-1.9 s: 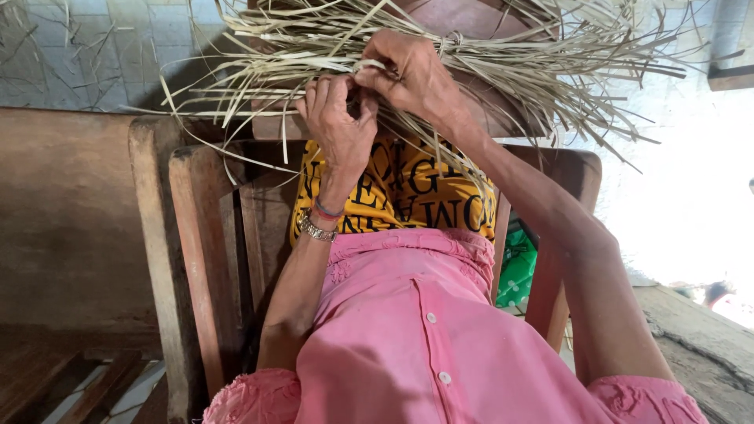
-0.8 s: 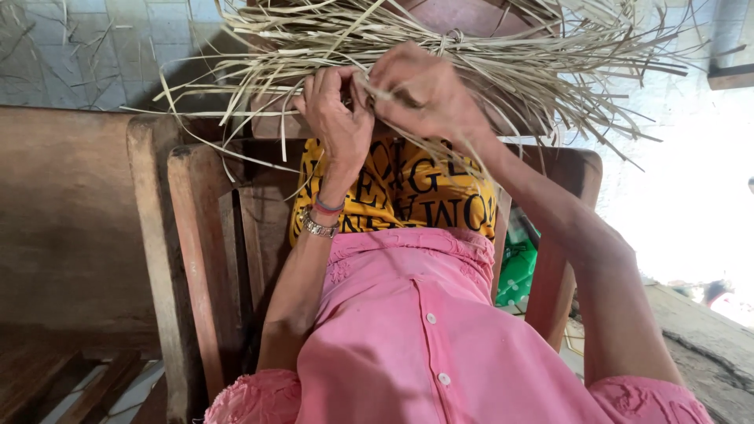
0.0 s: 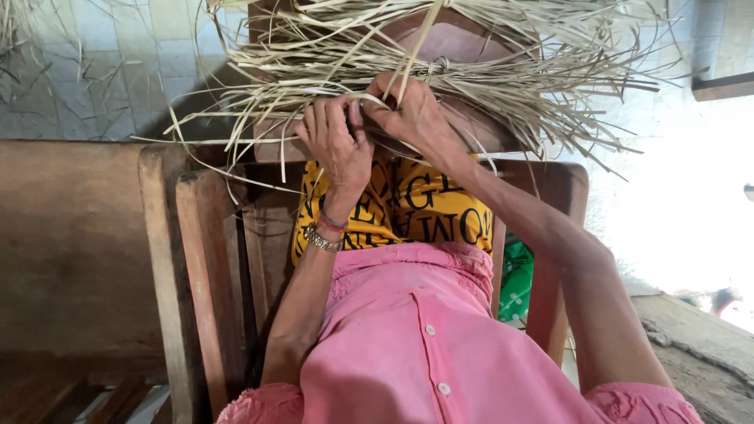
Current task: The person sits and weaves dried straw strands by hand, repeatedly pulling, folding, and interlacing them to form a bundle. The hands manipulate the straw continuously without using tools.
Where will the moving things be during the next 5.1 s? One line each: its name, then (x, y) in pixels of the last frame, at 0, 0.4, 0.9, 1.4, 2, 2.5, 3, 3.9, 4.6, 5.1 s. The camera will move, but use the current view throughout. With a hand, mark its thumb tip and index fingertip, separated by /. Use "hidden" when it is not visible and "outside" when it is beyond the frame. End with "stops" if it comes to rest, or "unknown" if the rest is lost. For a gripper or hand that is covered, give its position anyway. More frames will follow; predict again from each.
partly woven straw bundle: (353, 104) (359, 103) (358, 103) (353, 101) (357, 102) (360, 108) (352, 102) (362, 119) (372, 119) (373, 119)
left hand: (348, 105)/(352, 102) (366, 111)/(357, 111) (361, 113)/(354, 109) (355, 112)/(348, 110) (357, 125)/(347, 115) (355, 108)/(352, 106) (357, 98)/(359, 103) (365, 111)/(361, 115) (368, 122)/(357, 113) (401, 137)/(380, 119)
right hand: (370, 104)/(371, 98) (358, 100)/(356, 96) (366, 105)/(369, 88) (363, 105)/(367, 88) (366, 106)/(381, 102) (375, 107)/(376, 101) (540, 35)/(522, 31) (366, 146)/(382, 111) (378, 149)/(392, 142) (393, 133)/(397, 138)

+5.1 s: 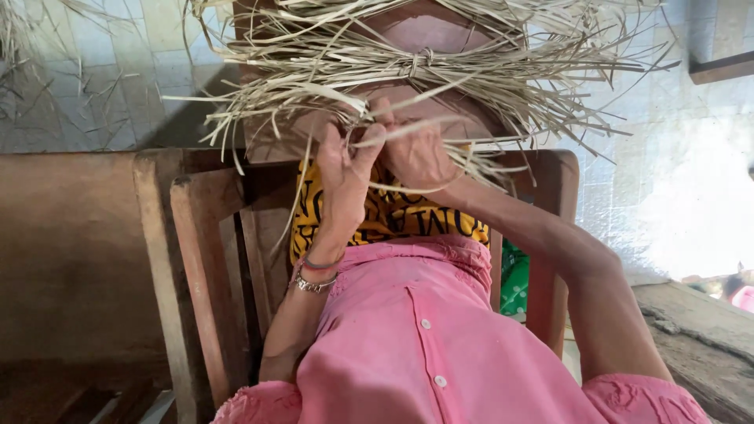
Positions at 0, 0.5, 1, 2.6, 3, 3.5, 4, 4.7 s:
partly woven straw bundle: (359, 113) (362, 128) (365, 123) (365, 121) (375, 115) (375, 122) (368, 128) (370, 127)
left hand: (385, 127)/(366, 113) (328, 86)/(344, 77) (154, 45)/(184, 28) (448, 190)/(446, 153) (400, 103)/(400, 78) (427, 92)/(427, 70) (434, 105)/(422, 58) (433, 108)/(424, 56)
right hand: (381, 126)/(386, 131) (394, 129)/(383, 134) (399, 123)/(383, 127) (370, 134)/(377, 116) (412, 129)/(406, 108) (507, 54)/(503, 63) (720, 67)/(713, 59) (659, 44)/(655, 46)

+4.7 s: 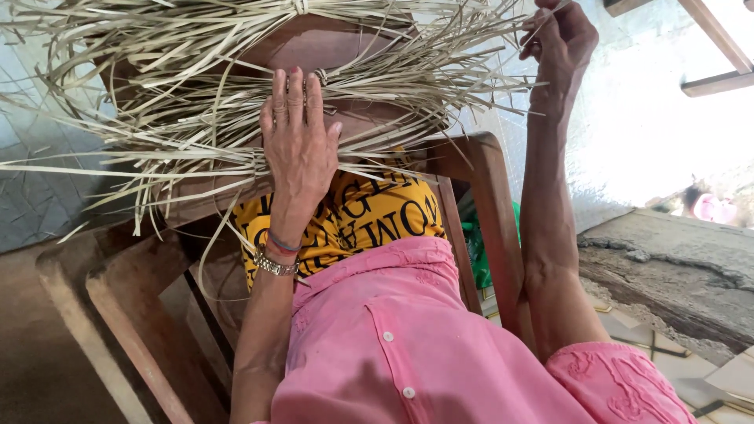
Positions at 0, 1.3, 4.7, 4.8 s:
partly woven straw bundle: (278, 161) (280, 163) (160, 216) (160, 216)
left hand: (340, 124)/(310, 77) (341, 127)/(310, 77) (350, 113)/(319, 72) (336, 109)/(304, 67)
right hand: (541, 7)/(539, 9) (532, 34)/(529, 44) outside outside

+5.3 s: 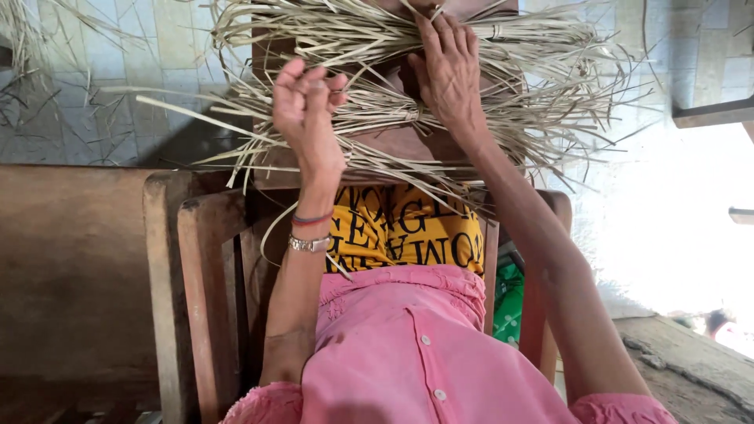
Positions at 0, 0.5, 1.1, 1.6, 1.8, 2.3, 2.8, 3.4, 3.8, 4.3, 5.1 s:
single thin straw strand: hidden hidden hidden hidden hidden (280, 69) (222, 53) (331, 88) (409, 61) (402, 72) hidden
left hand: (319, 82)/(305, 64) (305, 57)/(297, 44) (318, 82)/(318, 76) (213, 57)/(210, 33) (214, 58)/(210, 58) (234, 76)/(243, 83) (143, 52)/(140, 55) (269, 69)/(280, 74) (378, 91)/(390, 91) (369, 84)/(363, 78) outside
right hand: (411, 52)/(420, 15) (415, 56)/(420, 19) (415, 55)/(419, 20) (417, 56)/(420, 21) (415, 55)/(417, 20) (416, 54)/(418, 21) (416, 55)/(418, 19) (432, 50)/(429, 22) (418, 52)/(410, 58) (491, 12)/(495, 6) (436, 52)/(428, 20)

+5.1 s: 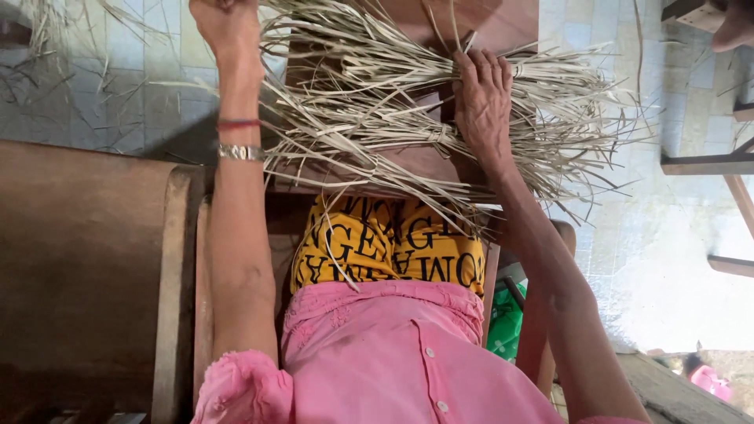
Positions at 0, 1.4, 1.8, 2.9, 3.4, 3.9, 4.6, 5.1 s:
single long straw strand: hidden hidden hidden (335, 21) hidden hidden (346, 132) (357, 146)
left hand: outside outside (260, 40)/(251, 45) outside unknown
right hand: (462, 81)/(459, 51) (460, 78)/(457, 49) (458, 76)/(458, 48) (459, 76)/(457, 49) (460, 77)/(459, 48) (448, 98)/(425, 77) outside/(473, 14) (405, 106)/(390, 121)

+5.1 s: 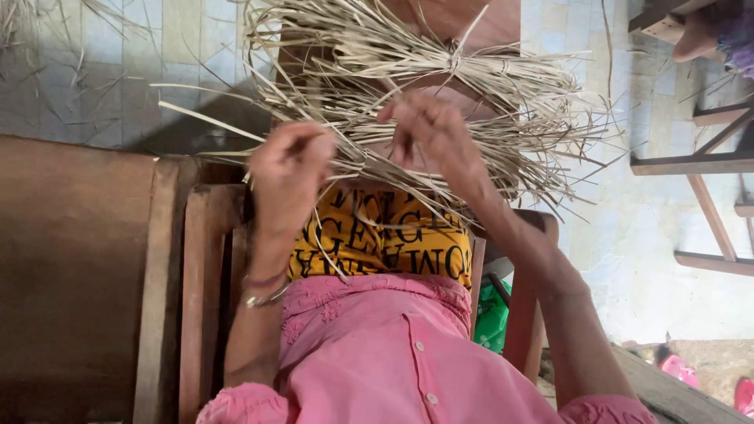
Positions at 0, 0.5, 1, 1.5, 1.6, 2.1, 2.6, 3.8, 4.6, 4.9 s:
partly woven straw bundle: (366, 160) (366, 160) (366, 160) (369, 164) (364, 157) (353, 135) (356, 127) (359, 140) (364, 142) (364, 143)
single long straw strand: (351, 144) (370, 142) (327, 159) (297, 205) (295, 206) (290, 183) (297, 170) (294, 178) stops
left hand: (322, 140)/(326, 133) (348, 119)/(350, 125) (263, 122)/(238, 98) (361, 190)/(354, 184) (353, 182)/(347, 172) (346, 144)/(348, 145) (352, 142)/(352, 137) (349, 147)/(353, 141) (354, 143)/(354, 143) (356, 145)/(356, 143)
right hand: (398, 104)/(383, 119) (411, 176)/(406, 180) (430, 271)/(420, 272) (380, 172)/(386, 182) (374, 162)/(382, 168) (368, 138)/(373, 137) (371, 112)/(375, 123) (365, 155)/(368, 155) (376, 150)/(379, 147) (373, 151)/(374, 149)

